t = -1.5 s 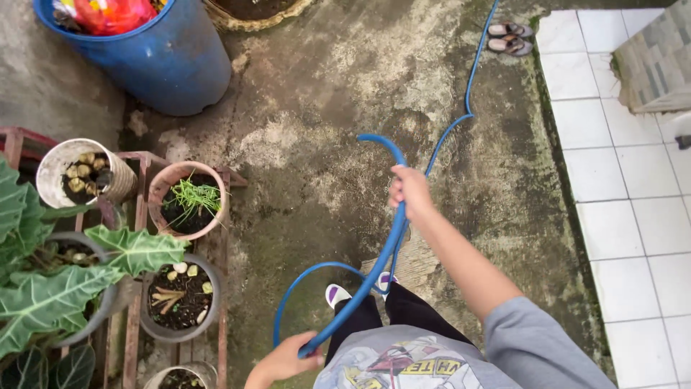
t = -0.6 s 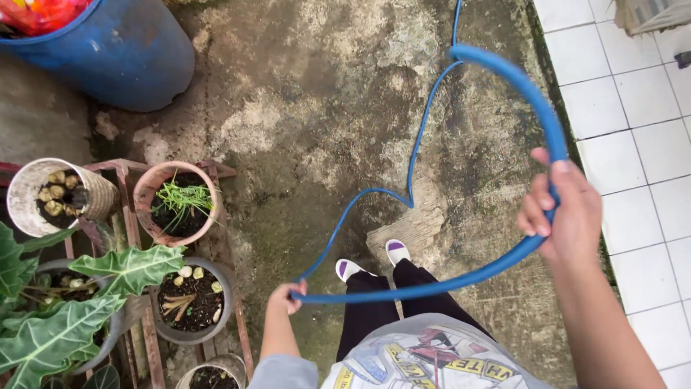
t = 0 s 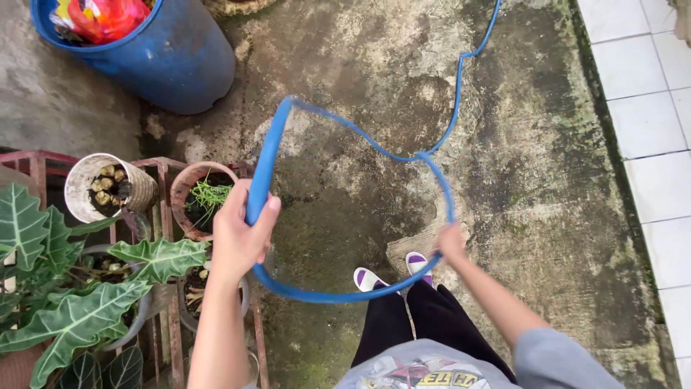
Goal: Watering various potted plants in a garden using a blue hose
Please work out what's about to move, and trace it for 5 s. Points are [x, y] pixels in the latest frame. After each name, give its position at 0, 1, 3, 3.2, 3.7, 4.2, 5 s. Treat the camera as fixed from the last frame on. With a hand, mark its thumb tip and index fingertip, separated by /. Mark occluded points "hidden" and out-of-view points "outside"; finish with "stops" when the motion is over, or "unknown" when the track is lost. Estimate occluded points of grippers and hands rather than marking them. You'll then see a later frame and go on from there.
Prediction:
blue garden hose: [345, 297] [360, 286] [376, 249] [365, 253] [442, 261] [458, 259] [473, 284]
left hand: [276, 199]/[272, 200] [353, 267]/[348, 273] [257, 364]/[264, 380] unknown
right hand: [446, 223]/[450, 224] [389, 209]/[374, 238] [331, 75]/[338, 82] [390, 60]/[391, 57] [464, 120]/[461, 129] [484, 102]/[480, 107] [673, 129]/[663, 123]

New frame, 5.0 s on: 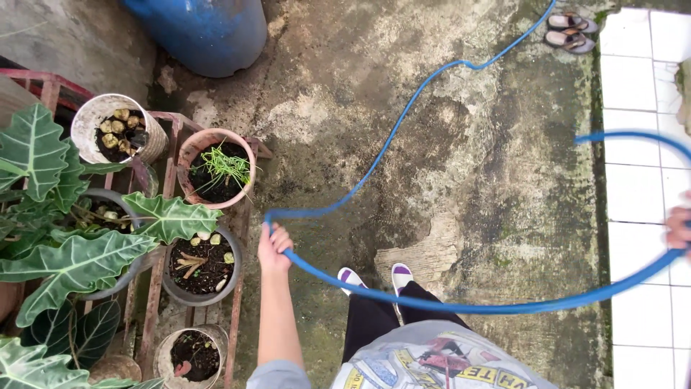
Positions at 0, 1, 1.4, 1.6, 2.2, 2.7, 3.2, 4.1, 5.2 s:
blue garden hose: [475, 309] [351, 227] [325, 230] [335, 248] [318, 273] [390, 259] [327, 176] [319, 196] [311, 219]
left hand: [265, 221]/[272, 228] [306, 209]/[290, 212] [214, 183]/[236, 177] [223, 173]/[247, 177] outside/[174, 378] [53, 307]/[68, 316] [296, 214]/[295, 230] [271, 339]/[254, 351] outside
right hand: [684, 205]/[677, 198] [390, 164]/[390, 168] [385, 208]/[390, 198] [396, 236]/[399, 239] [426, 194]/[427, 190] [534, 84]/[530, 90] [379, 146]/[327, 167] [387, 18]/[389, 24] outside

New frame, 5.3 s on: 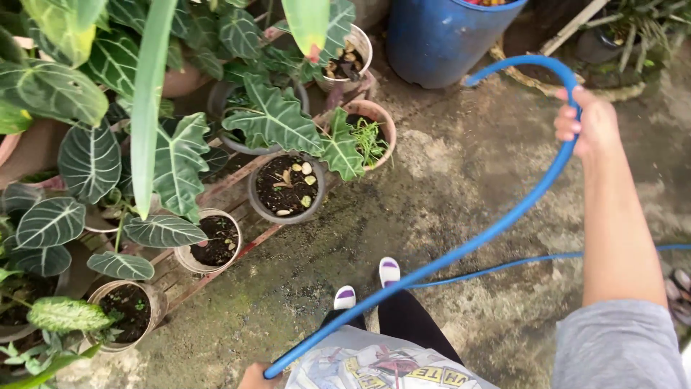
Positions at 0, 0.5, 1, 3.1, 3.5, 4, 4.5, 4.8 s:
blue garden hose: [453, 256] [471, 214] [433, 210] [350, 151] [347, 161] [315, 170] [353, 221] [358, 214]
left hand: [283, 374]/[283, 374] [333, 314]/[332, 314] [298, 293]/[301, 295] unknown
right hand: [576, 87]/[559, 94] [516, 60]/[505, 61] [477, 59]/[471, 67] [389, 114]/[382, 120] [387, 121]/[378, 130] [407, 125]/[403, 120] [469, 108]/[461, 112] [470, 102]/[464, 108]

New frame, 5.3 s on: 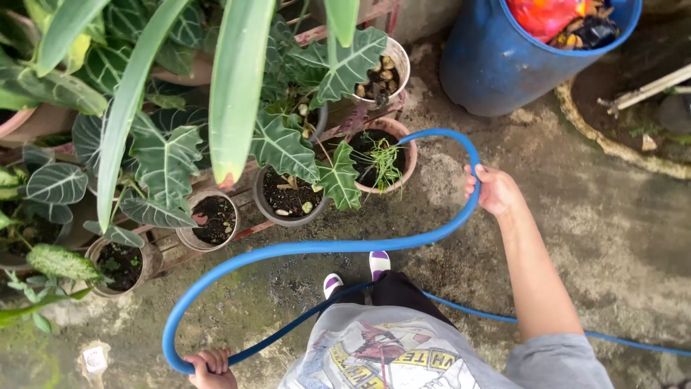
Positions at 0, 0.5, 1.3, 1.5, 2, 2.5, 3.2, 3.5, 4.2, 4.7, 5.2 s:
blue garden hose: [318, 247] [329, 250] [366, 265] [369, 256] [370, 228] [368, 223] [364, 227] [362, 297] [225, 347] [207, 359] [202, 357]
left hand: [185, 352]/[212, 371] [198, 362]/[221, 383] [230, 367]/[251, 388] [233, 362]/[252, 382] [247, 356]/[268, 376] [251, 357]/[273, 375] [254, 369]/[275, 388] outside outside outside outside
right hand: [474, 166]/[466, 169] [474, 161]/[466, 164] [520, 148]/[509, 150] [526, 116]/[512, 116] [517, 54]/[506, 58] [500, 36]/[489, 40] [491, 51]/[483, 56] [472, 136]/[464, 138] [333, 202]/[335, 216] [325, 219]/[324, 230] [319, 216]/[319, 230]

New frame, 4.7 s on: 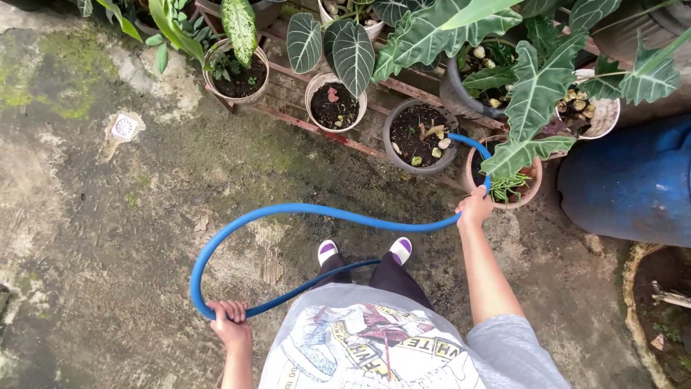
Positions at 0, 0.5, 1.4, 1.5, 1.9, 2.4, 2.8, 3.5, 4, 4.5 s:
blue garden hose: [313, 209] [317, 204] [330, 203] [330, 203] [329, 203] [316, 210] [312, 213] [292, 210] [298, 174] [307, 147]
left hand: [209, 299]/[229, 319] [219, 289]/[231, 313] [229, 287]/[237, 311] [229, 288]/[237, 313] [228, 290]/[238, 314] [220, 298]/[233, 323] [197, 327]/[213, 348] [183, 343]/[187, 348] [184, 296]/[197, 314] [193, 273]/[213, 287]
right hand: [482, 188]/[474, 195] [492, 182]/[484, 192] [501, 184]/[491, 194] [501, 184]/[491, 194] [497, 181]/[488, 189] [477, 171]/[469, 181] [472, 128]/[475, 133] [460, 98]/[450, 102] [473, 96]/[468, 97] [482, 93]/[476, 95]

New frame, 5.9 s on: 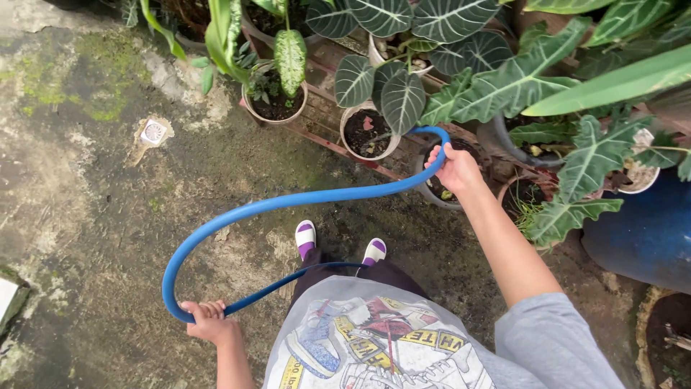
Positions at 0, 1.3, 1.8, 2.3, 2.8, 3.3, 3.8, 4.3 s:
blue garden hose: [286, 200] [261, 183] [256, 186] [237, 180] [238, 179] [250, 180] [212, 202] [186, 184]
left hand: [183, 301]/[207, 322] [176, 284]/[187, 304] [176, 289]/[188, 309] [169, 291]/[184, 309] [170, 290]/[185, 310] [183, 287]/[189, 304] [153, 312]/[176, 324] [156, 313]/[180, 323]
right hand: [446, 145]/[439, 147] [405, 136]/[398, 136] [397, 132]/[389, 134] [374, 120]/[365, 122] [374, 119]/[370, 120] [395, 132]/[389, 131] [338, 134]/[331, 137] [297, 87]/[290, 93]

